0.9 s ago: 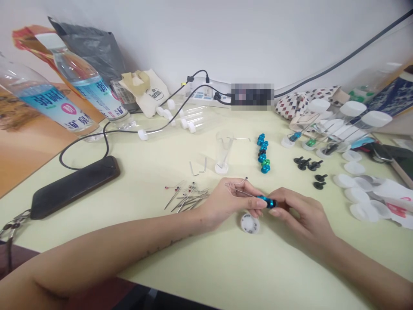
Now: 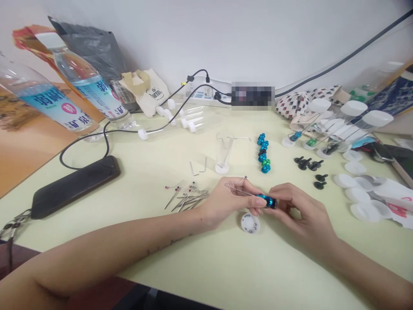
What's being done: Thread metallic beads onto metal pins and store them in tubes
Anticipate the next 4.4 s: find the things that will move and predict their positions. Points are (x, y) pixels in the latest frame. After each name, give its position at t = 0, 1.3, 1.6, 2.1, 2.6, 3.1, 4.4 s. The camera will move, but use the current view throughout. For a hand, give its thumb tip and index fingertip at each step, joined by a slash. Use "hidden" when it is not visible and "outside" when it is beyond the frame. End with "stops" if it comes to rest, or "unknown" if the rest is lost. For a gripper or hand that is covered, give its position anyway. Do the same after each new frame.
left hand: (268, 206)/(263, 200) (269, 205)/(263, 201) (270, 207)/(265, 201) (270, 206)/(264, 201) (268, 205)/(265, 200) (270, 206)/(264, 201) (266, 197)/(266, 201)

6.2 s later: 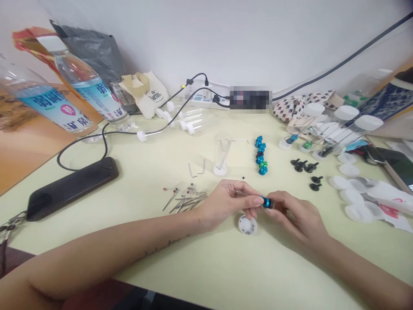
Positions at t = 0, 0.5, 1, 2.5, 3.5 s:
blue metallic bead with bent pin: (266, 202) (265, 202) (263, 202) (257, 207) (236, 148)
left hand: (265, 202)/(262, 204) (268, 209)/(260, 202) (267, 210)/(262, 202) (264, 201)/(276, 201) (238, 169)/(230, 152)
right hand: (270, 208)/(267, 205) (269, 211)/(266, 209) (267, 211)/(261, 211) (302, 196)/(287, 203) (267, 123)/(257, 132)

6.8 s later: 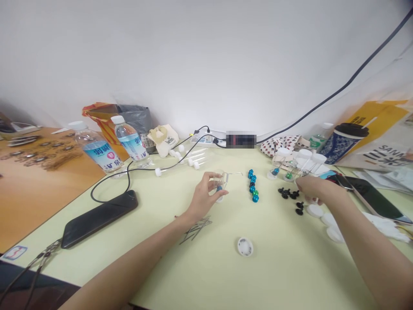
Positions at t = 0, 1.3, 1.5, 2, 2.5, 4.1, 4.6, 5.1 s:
blue metallic bead with bent pin: (219, 188) (224, 197) (225, 200) (230, 205) hidden hidden hidden hidden
clear plastic tube: (221, 187) (228, 195) (229, 197) (231, 200) (225, 211) (223, 206) (223, 208) (226, 210)
white tube cap: hidden (244, 182) (239, 188) (235, 188) (226, 200) (222, 193) (225, 196) (227, 198)
left hand: (227, 191)/(218, 180) (232, 200)/(227, 189) (235, 205)/(232, 193) (239, 207)/(233, 200) (218, 193)/(230, 205) unknown
right hand: (291, 181)/(292, 180) (245, 187)/(239, 177) (244, 193)/(232, 184) (241, 195)/(227, 186) (226, 205)/(217, 191) (241, 231)/(221, 189) (226, 248)/(216, 183) (232, 204)/(219, 195)

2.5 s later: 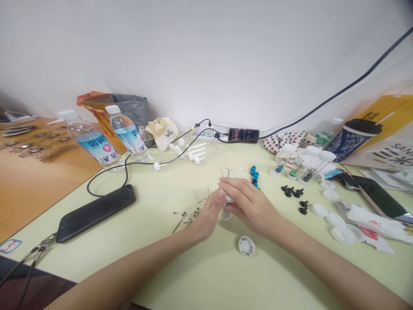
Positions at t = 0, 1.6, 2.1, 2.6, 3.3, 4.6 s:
clear plastic tube: (226, 209) (224, 204) (225, 207) (227, 208) (302, 163) (295, 167)
white tube cap: (228, 198) (225, 191) (227, 194) (229, 196) (314, 151) (303, 153)
right hand: (228, 203)/(219, 188) (245, 234)/(223, 186) (229, 252)/(218, 180) (234, 202)/(221, 192) (310, 153)/(307, 146) (297, 154)/(298, 140)

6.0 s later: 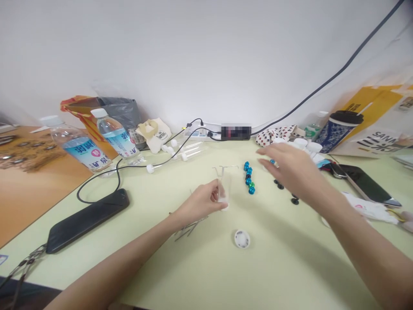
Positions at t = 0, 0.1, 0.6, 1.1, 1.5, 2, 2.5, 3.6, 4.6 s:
clear plastic tube: (223, 193) (217, 189) (213, 182) (224, 182) stops
blue metallic bead: (252, 190) (252, 190) (252, 190) (252, 190) (252, 190) (251, 191) (252, 199) (248, 208) (245, 216)
bent metal pin: hidden hidden hidden hidden hidden (199, 206) (205, 189) (204, 189) (233, 208)
left hand: (227, 204)/(224, 199) (222, 201)/(218, 198) (217, 194)/(214, 190) (209, 193)/(208, 194) (205, 209)/(205, 216) (203, 195)/(200, 200) (200, 181)/(201, 185) (206, 179)/(204, 183) (233, 207)/(233, 211)
right hand: (261, 159)/(257, 155) (246, 174)/(239, 171) (236, 206)/(222, 197) (260, 214)/(249, 213) (257, 208)/(258, 213) (259, 199)/(254, 190) (255, 202)/(253, 199) (254, 210)/(250, 209) (247, 226)/(248, 216)

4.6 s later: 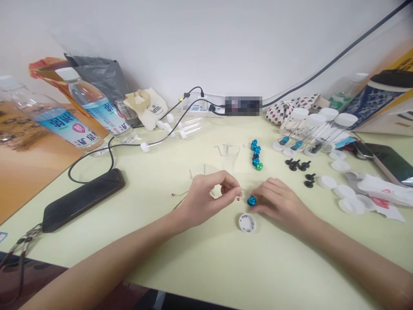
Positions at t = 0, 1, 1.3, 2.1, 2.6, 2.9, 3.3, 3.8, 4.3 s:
bent metal pin: (239, 193) (245, 191) (246, 191) (249, 189) (252, 187) (253, 189) (253, 189) (249, 189) (249, 189)
left hand: (239, 190)/(239, 195) (239, 189)/(240, 194) (241, 190)/(242, 195) (246, 192)/(248, 196) (247, 192)/(252, 192) (248, 194)/(256, 192) (247, 195)/(257, 191) (223, 170)/(231, 170) (204, 167)/(205, 170)
right hand: (253, 209)/(254, 199) (254, 206)/(253, 201) (253, 206)/(253, 201) (252, 205)/(253, 201) (252, 206)/(252, 200) (251, 206)/(250, 200) (252, 207)/(251, 200) (280, 181)/(280, 186) unknown

